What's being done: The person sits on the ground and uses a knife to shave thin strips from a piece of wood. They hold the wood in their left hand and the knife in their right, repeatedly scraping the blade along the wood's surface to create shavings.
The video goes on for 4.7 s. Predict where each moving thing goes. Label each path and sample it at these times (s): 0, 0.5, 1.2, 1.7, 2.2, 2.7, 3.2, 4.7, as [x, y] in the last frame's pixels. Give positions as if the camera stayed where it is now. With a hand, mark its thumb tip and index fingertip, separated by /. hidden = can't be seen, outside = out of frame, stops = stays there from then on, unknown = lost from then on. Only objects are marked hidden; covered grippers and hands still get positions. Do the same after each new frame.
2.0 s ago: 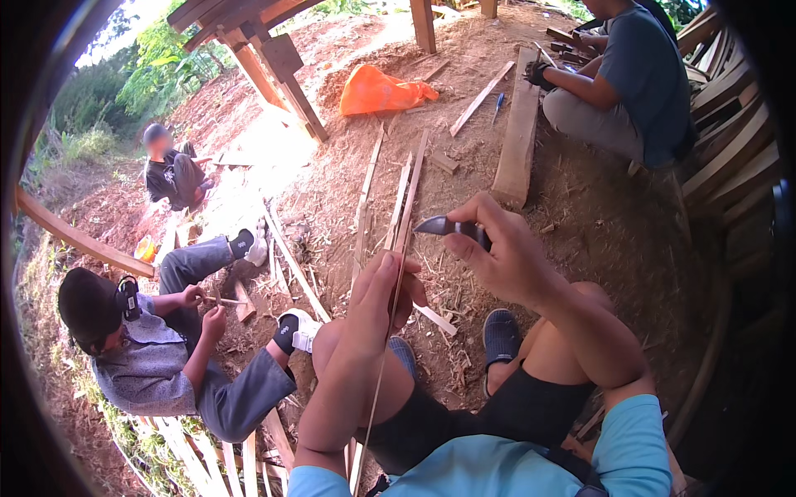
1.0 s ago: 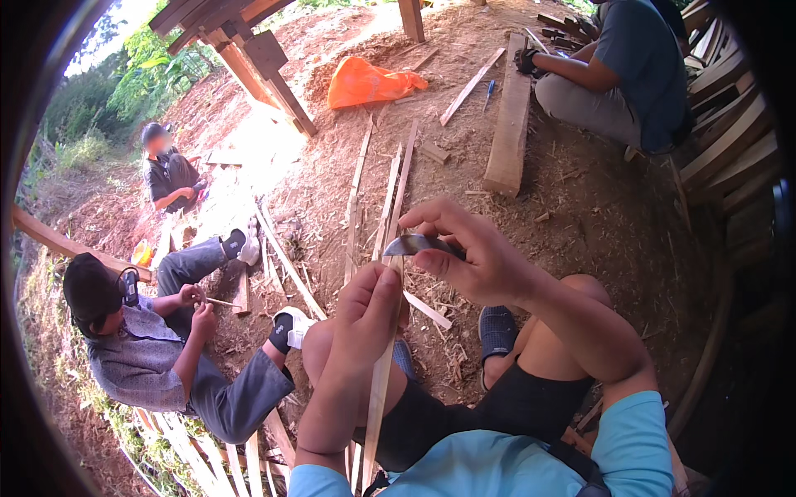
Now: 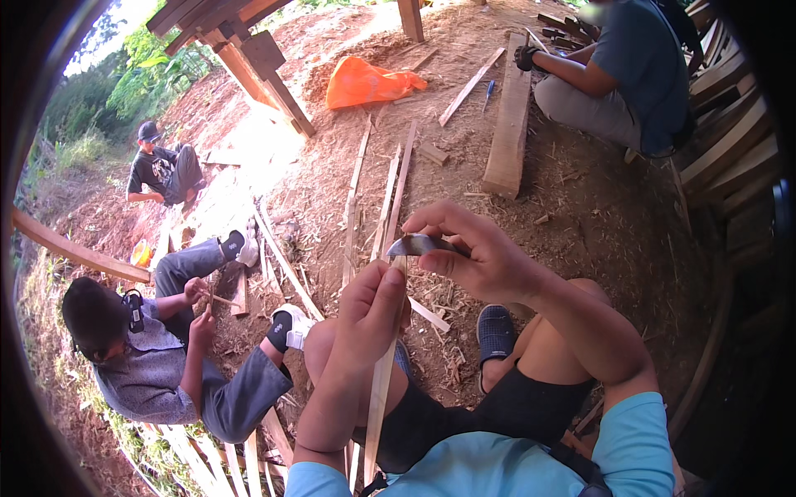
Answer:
carving knife with wooden handle: [432, 246] [446, 187] [386, 244] [355, 244] [371, 214] [393, 253] [388, 233] [393, 188]
thin pointed wood strip: [383, 365] [365, 395] [323, 411] [272, 353] [244, 304] [232, 303] [246, 375] [284, 370]
left hand: [394, 269]/[404, 289] [379, 293]/[386, 311] [279, 303]/[323, 308] [265, 252]/[286, 268] [225, 216]/[252, 224] [265, 104]/[255, 127] [260, 251]/[255, 261] [277, 214]/[292, 235]
right hand: [420, 263]/[409, 231] [424, 164]/[424, 141] [381, 184]/[383, 171] [330, 238]/[321, 211] [359, 218]/[356, 192] [344, 192]/[346, 171] [347, 188]/[350, 167] [382, 194]/[381, 166]

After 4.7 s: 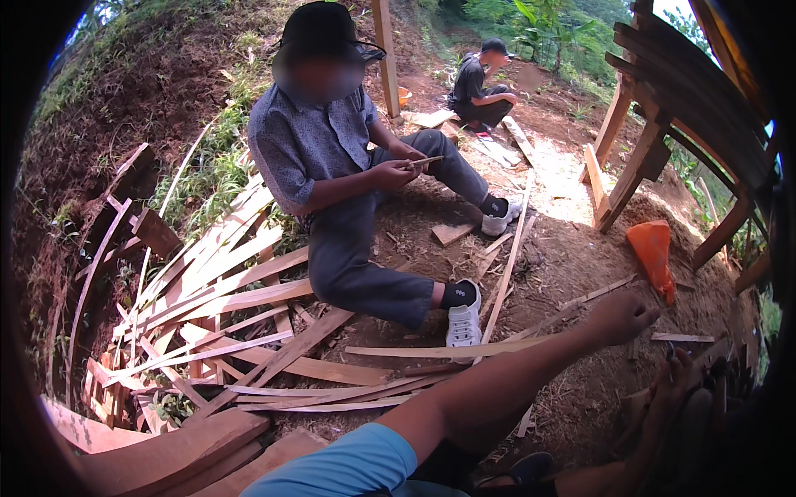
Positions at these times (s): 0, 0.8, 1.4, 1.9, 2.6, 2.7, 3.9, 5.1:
carving knife with wooden handle: [669, 368] [665, 358] [665, 356] [667, 354] [664, 433] [660, 434] [592, 494] [615, 417]
thin pointed wood strip: [498, 347] [596, 366] [598, 368] [584, 376] [530, 356] [524, 357] [540, 465] [596, 426]
left hand: [655, 313]/[634, 323] [668, 323]/[655, 339] [662, 325]/[654, 340] [664, 328]/[652, 342] [679, 380]/[669, 371] [678, 375]/[669, 365] [596, 433]/[588, 445] [620, 397]/[612, 407]
right hand: [667, 365]/[675, 353] [661, 353]/[668, 344] [661, 350]/[666, 344] [665, 350]/[670, 345] [711, 388]/[706, 388] [710, 391]/[705, 391] [606, 482]/[617, 471] [608, 418]/[619, 410]

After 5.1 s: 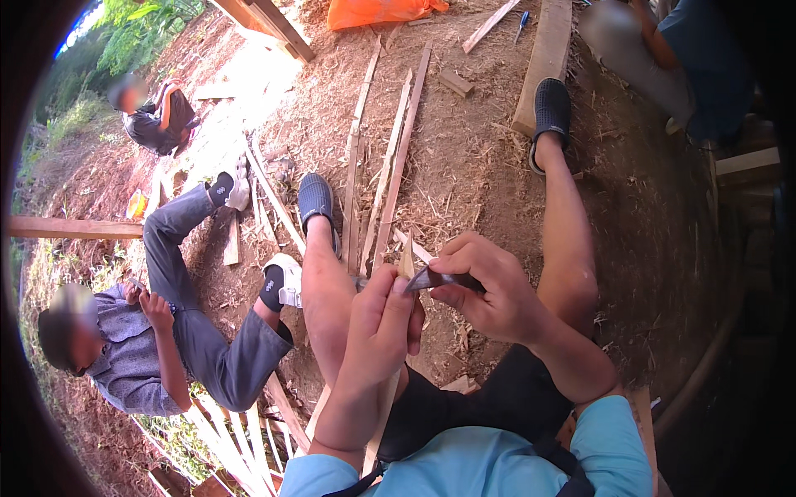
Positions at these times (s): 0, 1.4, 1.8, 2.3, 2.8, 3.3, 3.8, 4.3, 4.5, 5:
carving knife with wooden handle: [448, 280] [449, 241] [409, 308] [406, 305] [416, 299] [408, 294] [417, 290] [413, 292] [412, 289] [421, 297]
thin pointed wood strip: [393, 373] [359, 402] [361, 396] [367, 399] [364, 393] [366, 397] [363, 395] [369, 401] [370, 402] [375, 391]
left hand: [400, 276]/[411, 293] [378, 313]/[388, 330] [366, 304]/[381, 323] [375, 314]/[385, 330] [369, 305]/[382, 328] [370, 305]/[385, 320] [364, 299]/[381, 323] [373, 307]/[386, 320] [376, 306]/[389, 317] [386, 296]/[397, 311]
right hand: [437, 293]/[439, 270] [425, 255]/[434, 238] [396, 321]/[397, 303] [402, 315]/[394, 300] [407, 304]/[405, 290] [404, 298]/[399, 288] [407, 298]/[412, 272] [407, 300]/[404, 283] [407, 295]/[408, 281] [410, 304]/[414, 288]

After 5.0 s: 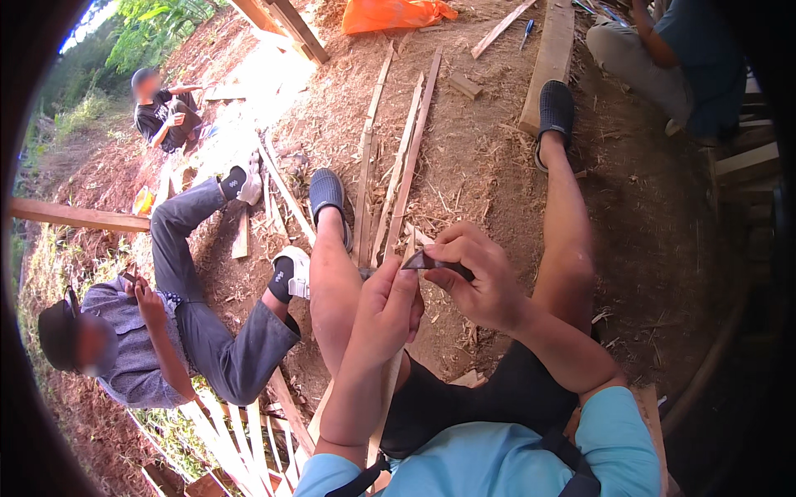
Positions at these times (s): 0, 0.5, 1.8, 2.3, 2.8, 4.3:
carving knife with wooden handle: [443, 263] [493, 202] [441, 272] [445, 266] [448, 271] [447, 251]
thin pointed wood strip: [394, 363] [395, 355] [405, 366] [404, 365] [410, 364] [389, 360]
left hand: [408, 264]/[417, 281] [413, 268]/[433, 278] [404, 274]/[415, 269] [409, 268]/[420, 266] [411, 272]/[422, 271] [411, 247]/[427, 256]
right hand: [432, 271]/[436, 254] [478, 203]/[483, 189] [437, 280]/[436, 264] [438, 277]/[440, 259] [441, 280]/[441, 264] [441, 265]/[440, 237]

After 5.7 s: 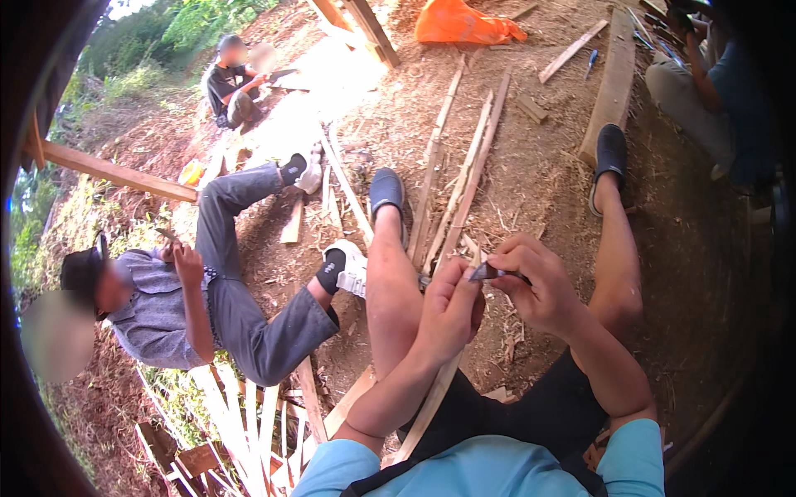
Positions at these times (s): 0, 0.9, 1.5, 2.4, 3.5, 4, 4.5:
carving knife with wooden handle: [504, 272] [493, 284] [508, 278] [513, 281] [519, 269] [522, 262] [528, 258]
left hand: [474, 272]/[480, 282] [449, 282]/[458, 292] [477, 277]/[482, 291] [482, 285]/[486, 298] [490, 274]/[505, 283] [501, 275]/[505, 279] [500, 270]/[507, 268]
right hand: [494, 281]/[497, 265] [480, 294]/[482, 276] [499, 288]/[503, 272] [499, 291]/[508, 278] [508, 278]/[516, 262] [513, 271]/[521, 254] [516, 263]/[523, 248]

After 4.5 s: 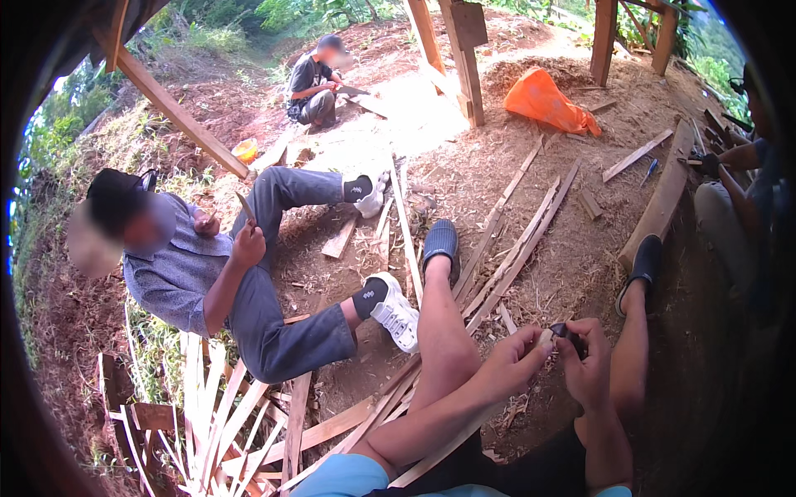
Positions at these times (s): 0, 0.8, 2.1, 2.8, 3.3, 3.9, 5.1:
carving knife with wooden handle: [571, 335] [566, 349] [567, 323] [537, 364] [544, 346] [536, 360] [535, 360]
thin pointed wood strip: [473, 425] [479, 427] [469, 443] [470, 424] [474, 419] [469, 425] [467, 424]
left hand: [550, 340]/[552, 340] [544, 343]/[543, 357] [539, 389]/[531, 408] [508, 345]/[508, 367] [516, 347]/[514, 368] [508, 343]/[512, 360] [508, 345]/[512, 361]
right hand: [560, 338]/[569, 326] [556, 353]/[563, 341] [557, 327]/[566, 317] [528, 369]/[534, 356] [546, 344]/[554, 333] [528, 365]/[535, 355] [527, 368]/[533, 354]

